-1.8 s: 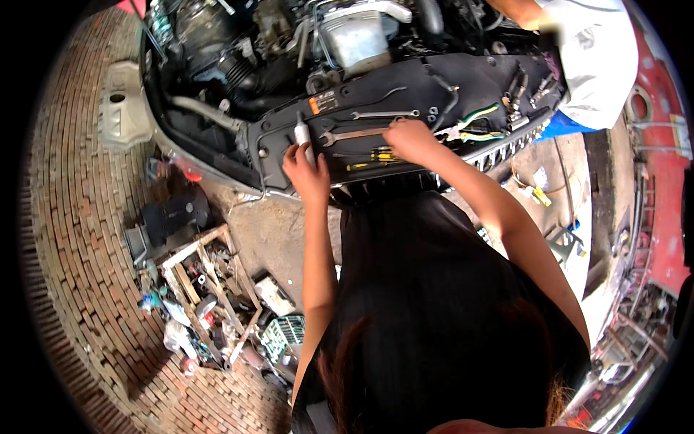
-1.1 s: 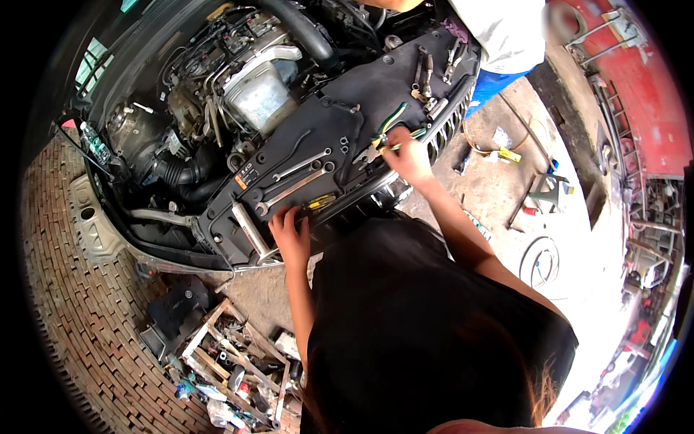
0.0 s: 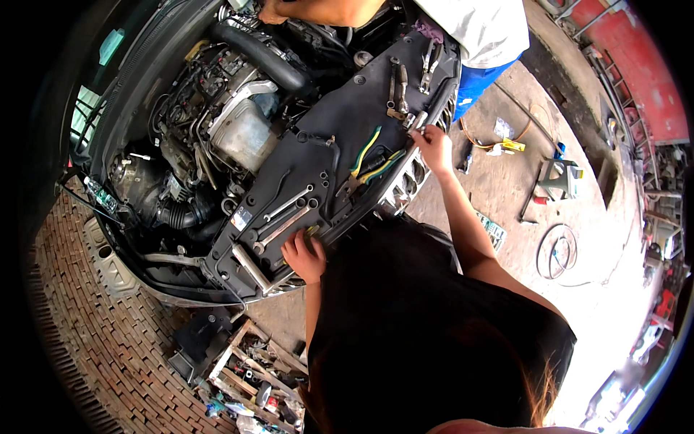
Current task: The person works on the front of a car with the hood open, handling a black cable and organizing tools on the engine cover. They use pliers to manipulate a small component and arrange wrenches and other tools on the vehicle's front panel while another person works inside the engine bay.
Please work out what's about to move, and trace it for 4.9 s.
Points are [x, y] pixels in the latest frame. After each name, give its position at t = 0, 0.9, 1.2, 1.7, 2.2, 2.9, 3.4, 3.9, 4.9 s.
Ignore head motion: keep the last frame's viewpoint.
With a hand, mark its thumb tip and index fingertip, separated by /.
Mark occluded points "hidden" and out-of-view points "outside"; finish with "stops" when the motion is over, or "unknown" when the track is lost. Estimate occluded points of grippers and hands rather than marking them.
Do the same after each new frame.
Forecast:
bent black rubber hose with clamp: [336, 157] [336, 157] [336, 157] [336, 157] [333, 156] [335, 152] [339, 139] [295, 176] [230, 350]
left hand: [312, 238]/[303, 229] [314, 238]/[303, 229] [316, 237]/[305, 229] [316, 237]/[305, 228] [316, 237]/[306, 229] [316, 237]/[310, 224] [320, 233]/[311, 224] [305, 232]/[316, 216] [254, 349]/[254, 334]
right hand: [414, 134]/[420, 139] [418, 98]/[423, 91] [423, 98]/[430, 92] [329, 185]/[323, 174] [331, 156]/[329, 149] [336, 148]/[342, 134] [335, 119]/[342, 109] [301, 153]/[285, 135] [252, 317]/[251, 312]

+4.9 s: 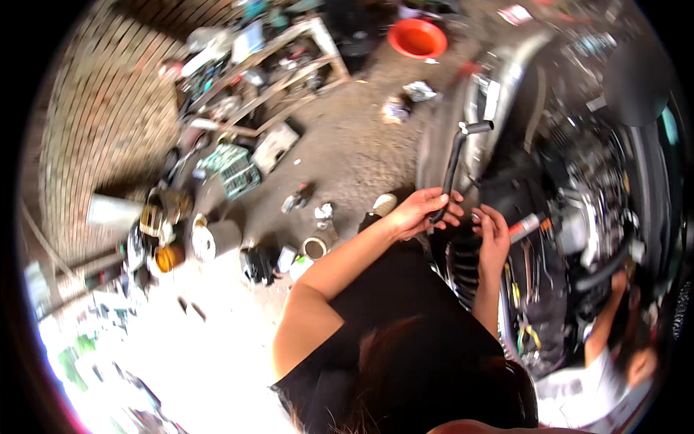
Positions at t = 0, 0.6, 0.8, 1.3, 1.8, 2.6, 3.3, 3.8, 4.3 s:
bent black rubber hose with clamp: [454, 157] [326, 146] [279, 85] hidden hidden hidden hidden hidden hidden
bunch of wrenches and yellow screwdrivers: [528, 271] [528, 271] [528, 271] [528, 271] [528, 271] [528, 271] [530, 274] [536, 284] [524, 263]
left hand: [445, 194]/[457, 198] [329, 153]/[334, 154] [272, 93]/[288, 93] [379, 201]/[381, 203] [423, 205]/[419, 207] [510, 273]/[532, 259] [517, 272]/[537, 265] [516, 266]/[542, 265] [497, 274]/[505, 270]
right hand: [486, 216]/[483, 207] [465, 187]/[466, 178] [461, 185]/[463, 174] [461, 190]/[461, 181] [473, 266]/[474, 261] [519, 430]/[531, 428] [540, 425]/[549, 421] [531, 298]/[546, 289] [513, 275]/[535, 264]

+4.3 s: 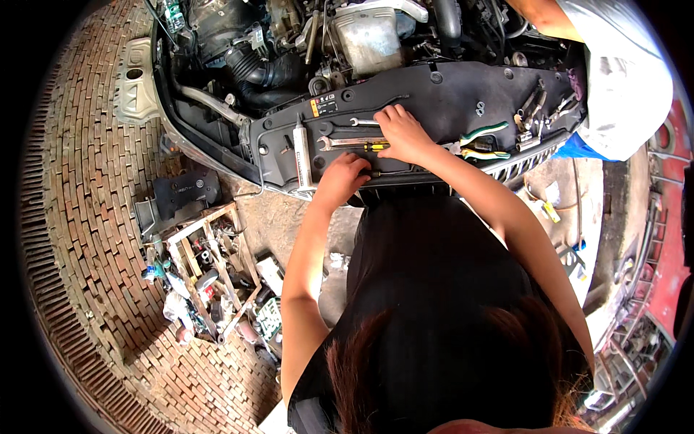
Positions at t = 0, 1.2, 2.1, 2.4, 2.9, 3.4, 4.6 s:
left hand: [368, 178]/[368, 167] [352, 162]/[354, 158] [349, 162]/[353, 158] stops
right hand: [384, 152]/[379, 118] [373, 138]/[375, 115] [366, 129]/[366, 122] stops

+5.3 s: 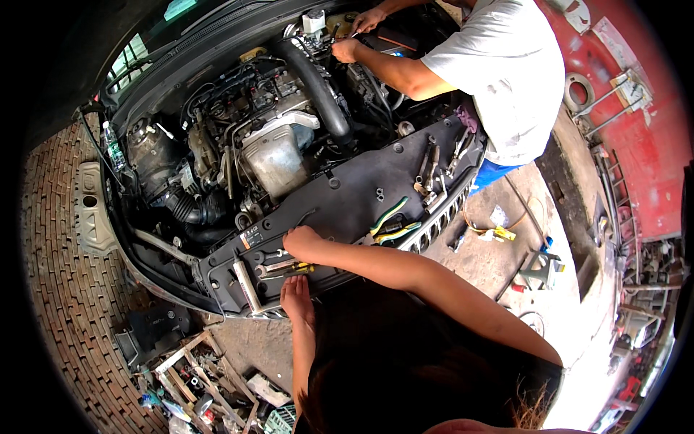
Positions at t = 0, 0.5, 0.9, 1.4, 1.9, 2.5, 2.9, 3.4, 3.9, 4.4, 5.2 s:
white and red sealant tube: [247, 285] [247, 285] [247, 285] [247, 285] [247, 285] [247, 285] [247, 285] [247, 285] [247, 285] [247, 285] [229, 278]
left hand: [288, 280]/[290, 275] [288, 280]/[289, 275] [288, 280]/[289, 275] [289, 280]/[290, 275] [291, 278]/[292, 273] [292, 277]/[295, 272] [292, 277]/[294, 273] [291, 277]/[293, 273] [294, 278]/[294, 274] [289, 288]/[294, 280] [239, 286]/[224, 283]
right hand: [297, 249]/[293, 240] [295, 248]/[293, 241] [294, 247]/[293, 242] [295, 247]/[293, 242] [302, 249]/[297, 240] [296, 250]/[295, 238] [298, 257]/[295, 242] [298, 258]/[296, 246] [296, 256]/[297, 249] [306, 277]/[298, 247] [306, 277]/[298, 249]

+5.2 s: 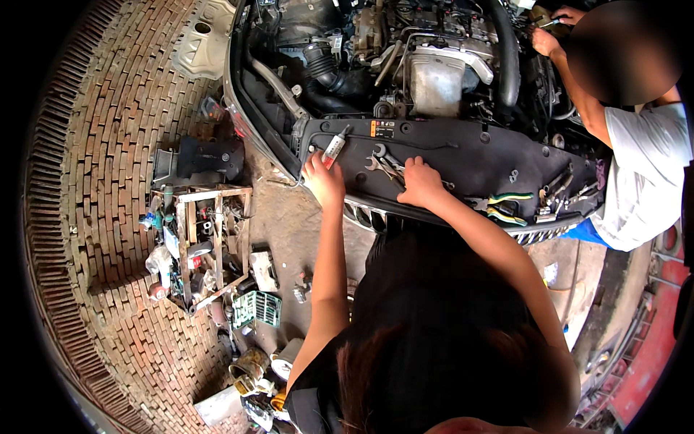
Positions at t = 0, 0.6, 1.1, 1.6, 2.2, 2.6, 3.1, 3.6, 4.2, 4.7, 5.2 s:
white and red sealant tube: [333, 151] [290, 160] [338, 158] stops
bunch of wrenches and yellow screwdrivers: [395, 171] [395, 172] [394, 172] [393, 172] [392, 173] [393, 171] [392, 175] [384, 176] [379, 172] stops
left hand: [334, 164]/[322, 153] [299, 170]/[285, 166] [338, 173]/[329, 164] [320, 161]/[314, 156] [317, 161]/[312, 156] [354, 163]/[353, 152] [382, 185]/[373, 177] [368, 179]/[376, 177] [366, 175]/[374, 177] [367, 176]/[374, 178] [372, 177]/[376, 176]
right hand: [403, 197]/[413, 168] [404, 197]/[414, 168] [403, 198]/[413, 168] [403, 197]/[413, 170] [402, 198]/[411, 171] [403, 199]/[412, 171] [397, 201]/[407, 175] [395, 192]/[400, 177] [391, 186]/[397, 174] stops

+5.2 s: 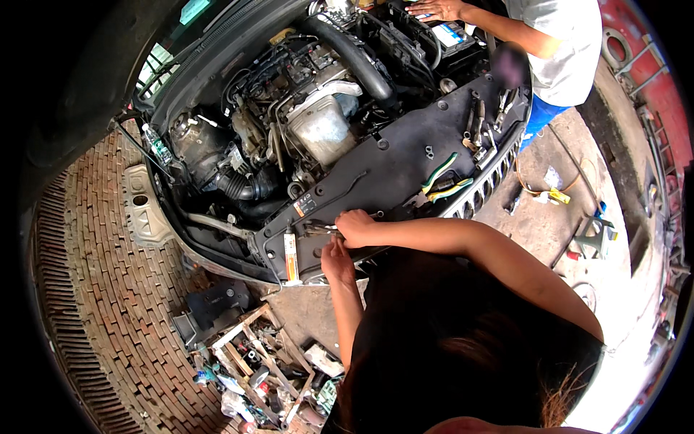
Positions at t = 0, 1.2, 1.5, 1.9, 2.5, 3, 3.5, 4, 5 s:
bunch of wrenches and yellow screwdrivers: [330, 232] [325, 225] [332, 230] [326, 245] [320, 272] [330, 265] [330, 266] [328, 263] [367, 222]
green and yellow pliers: [439, 183] [439, 183] [439, 183] [439, 183] [437, 184] [434, 184] [434, 182] [434, 173] [396, 226]
left hand: [329, 243]/[332, 239] [326, 215]/[342, 207] [294, 229]/[311, 231] [286, 235]/[305, 242] [287, 257]/[302, 269] [298, 248]/[311, 255] [300, 251]/[311, 256] [304, 249]/[317, 253] [367, 211]/[379, 208]
right hand: [347, 241]/[345, 227] [353, 234]/[348, 216] [359, 188]/[355, 188] [335, 205]/[324, 215] [438, 184]/[442, 175] [442, 199]/[438, 179] [442, 199]/[435, 180] [442, 188]/[440, 172] [392, 224]/[386, 232]

